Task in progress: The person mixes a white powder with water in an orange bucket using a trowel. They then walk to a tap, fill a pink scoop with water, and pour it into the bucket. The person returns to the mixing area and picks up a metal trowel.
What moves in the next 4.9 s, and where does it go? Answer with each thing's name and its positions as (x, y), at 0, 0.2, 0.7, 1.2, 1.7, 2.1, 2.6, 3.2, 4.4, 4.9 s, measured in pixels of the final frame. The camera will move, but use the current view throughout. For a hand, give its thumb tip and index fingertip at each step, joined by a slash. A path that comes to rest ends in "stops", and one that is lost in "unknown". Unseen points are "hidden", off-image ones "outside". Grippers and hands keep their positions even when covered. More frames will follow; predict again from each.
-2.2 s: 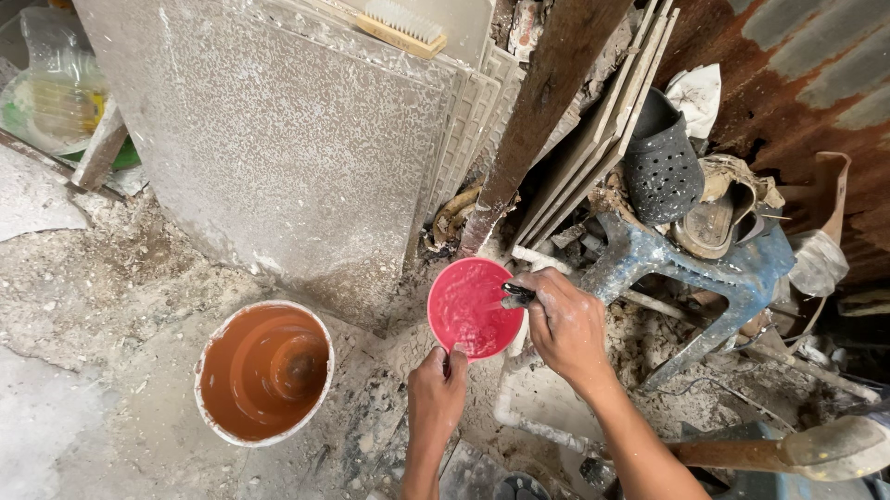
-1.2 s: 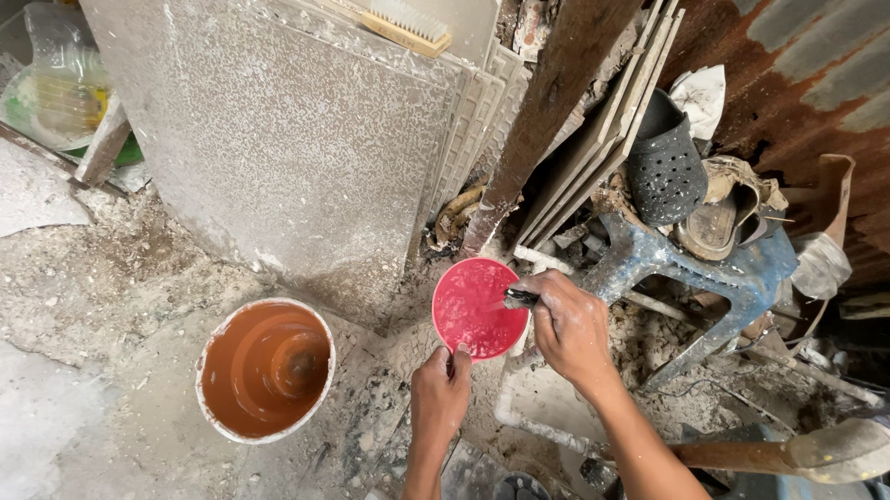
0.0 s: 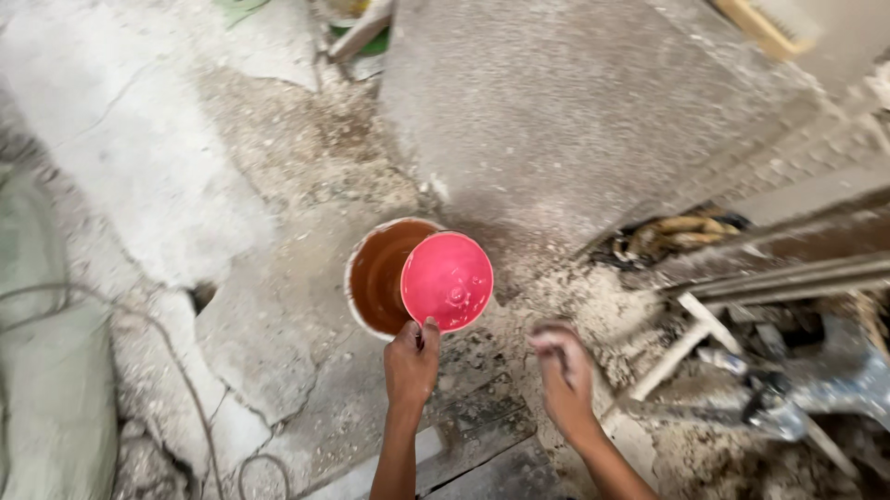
pink plastic scoop: (448, 282) (418, 286) (401, 294) (389, 305) (355, 303) (342, 292) (372, 280) (561, 302) (632, 327) (630, 324)
black tap handle: (763, 390) (763, 390) (763, 390) (763, 390) (763, 390) (763, 390) (763, 390) (763, 390) (733, 350) (732, 353)
left hand: (431, 320)/(427, 346) (410, 323)/(409, 347) (406, 332)/(402, 346) (405, 339)/(395, 350) (385, 340)/(372, 348) (376, 329)/(363, 333) (389, 330)/(379, 321) (525, 339)/(518, 344) (596, 368)/(581, 369) (592, 364)/(584, 371)
right hand: (547, 348)/(536, 342) (495, 322)/(493, 312) (470, 303)/(470, 312) (470, 310)/(469, 316) (465, 309)/(470, 322) (472, 317)/(472, 326) (513, 335)/(525, 322) (737, 428)/(728, 390) (734, 348)/(721, 319) (734, 361)/(713, 323)

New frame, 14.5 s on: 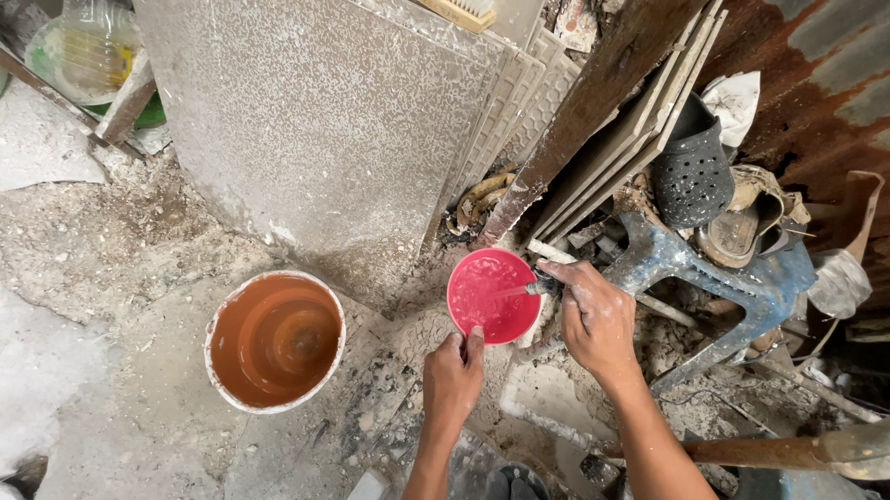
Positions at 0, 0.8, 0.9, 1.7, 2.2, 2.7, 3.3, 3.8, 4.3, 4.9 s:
pink plastic scoop: (494, 296) (492, 299) (492, 299) (492, 300) (494, 301) (494, 301) (496, 302) (496, 301) (499, 301) (452, 310)
black tap handle: (549, 281) (549, 281) (550, 281) (549, 281) (550, 281) (550, 281) (550, 282) (547, 285) (549, 286) (574, 302)
left hand: (474, 334)/(477, 355) (470, 336)/(475, 354) (469, 336)/(475, 355) (470, 337)/(474, 357) (471, 336)/(475, 356) (471, 337)/(474, 356) (473, 337)/(476, 356) (472, 338)/(477, 354) (474, 340)/(477, 354) (429, 348)/(430, 372)
right hand: (574, 290)/(545, 263) (573, 291)/(544, 264) (573, 291)/(545, 263) (574, 292)/(544, 265) (574, 290)/(546, 265) (579, 291)/(547, 265) (577, 292)/(548, 270) (577, 293)/(545, 276) (579, 300)/(555, 308) (613, 298)/(587, 315)

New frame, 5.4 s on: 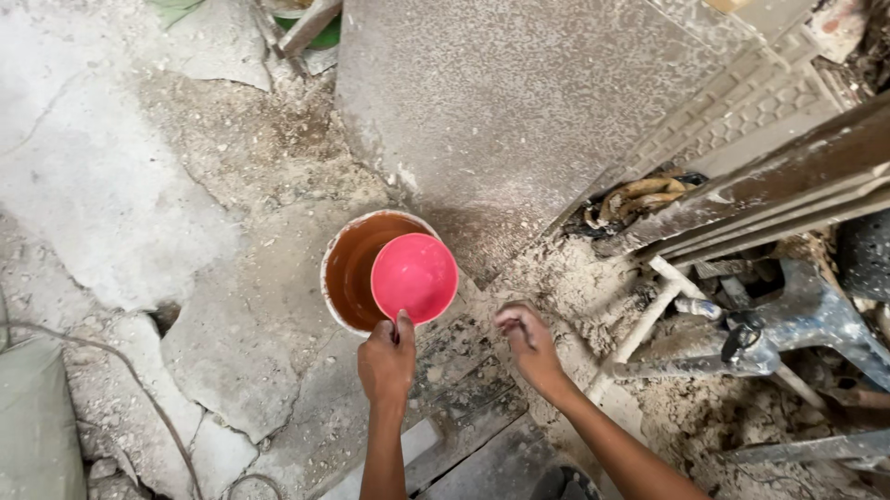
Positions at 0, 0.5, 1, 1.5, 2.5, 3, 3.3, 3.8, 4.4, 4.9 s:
pink plastic scoop: (414, 278) (387, 287) (355, 289) (331, 275) (595, 300) (617, 311) (607, 295) (595, 290) (589, 288) (587, 289)
black tap handle: (740, 340) (740, 340) (740, 340) (740, 340) (740, 340) (730, 317) (730, 318) (724, 308) (720, 305) (716, 302)
left hand: (402, 315)/(403, 344) (393, 321)/(385, 335) (378, 322)/(368, 334) (370, 325)/(355, 319) (560, 343)/(549, 348) (584, 356)/(574, 356) (576, 341)/(563, 343) (567, 333)/(554, 339) (563, 332)/(553, 339) (559, 334)/(552, 344)
right hand: (512, 326)/(499, 324) (471, 345)/(463, 340) (478, 348)/(470, 348) (496, 339)/(487, 339) (708, 358)/(702, 329) (680, 288)/(693, 280) (676, 294)/(692, 285) (680, 299)/(691, 289) (725, 312)/(705, 277) (728, 316)/(704, 283)

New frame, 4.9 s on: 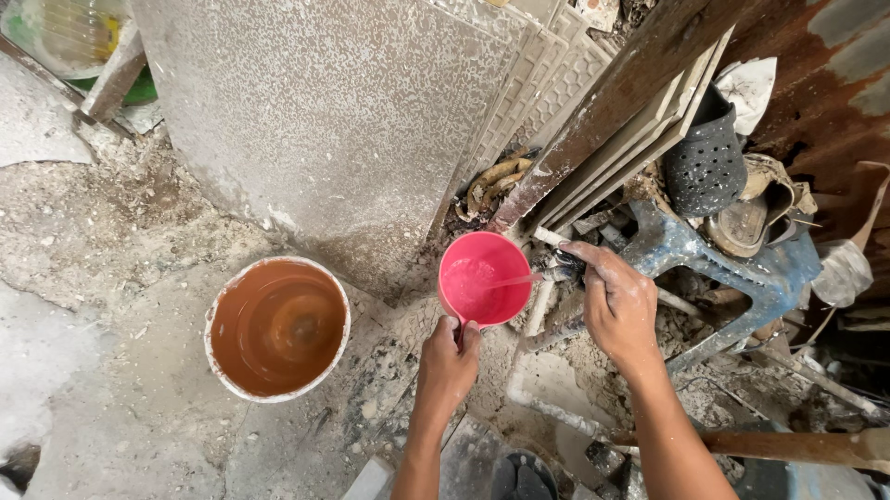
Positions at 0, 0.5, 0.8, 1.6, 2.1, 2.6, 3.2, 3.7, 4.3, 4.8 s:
pink plastic scoop: (485, 278) (485, 281) (485, 283) (485, 287) (484, 286) (484, 287) (484, 289) (484, 289) (451, 281) (310, 317)
black tap handle: (570, 264) (568, 263) (568, 263) (569, 263) (570, 264) (570, 265) (570, 265) (573, 278) (596, 284) (596, 284)
left hand: (472, 329)/(470, 340) (468, 326)/(467, 342) (466, 326)/(466, 342) (464, 329)/(466, 344) (463, 331)/(468, 344) (463, 329)/(466, 342) (463, 330)/(467, 344) (462, 330)/(466, 346) (438, 331)/(434, 347) (334, 364)/(326, 374)
right hand: (598, 267)/(570, 245) (598, 268)/(569, 245) (599, 270)/(570, 245) (598, 267)/(571, 243) (599, 267)/(570, 244) (598, 269)/(569, 245) (598, 271)/(566, 249) (601, 277)/(570, 283) (623, 288)/(597, 297) (410, 313)/(398, 311)

